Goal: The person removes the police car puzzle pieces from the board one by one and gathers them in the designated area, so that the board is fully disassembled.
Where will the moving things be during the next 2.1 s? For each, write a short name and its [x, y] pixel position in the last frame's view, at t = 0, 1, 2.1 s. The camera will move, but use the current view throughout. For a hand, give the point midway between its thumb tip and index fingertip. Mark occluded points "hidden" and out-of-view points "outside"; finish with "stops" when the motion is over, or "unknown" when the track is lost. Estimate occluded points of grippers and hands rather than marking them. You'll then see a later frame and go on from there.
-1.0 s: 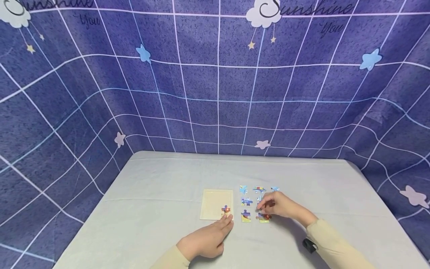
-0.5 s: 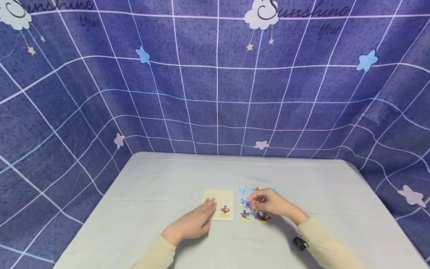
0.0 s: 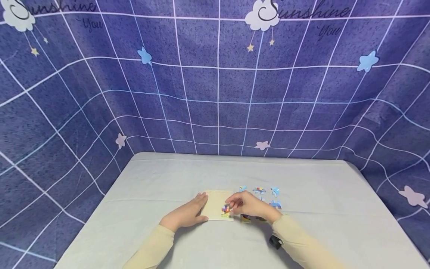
yellow and purple corner puzzle piece: [226, 212] [227, 212] [277, 215]
right hand: [225, 208] [223, 210] [275, 211]

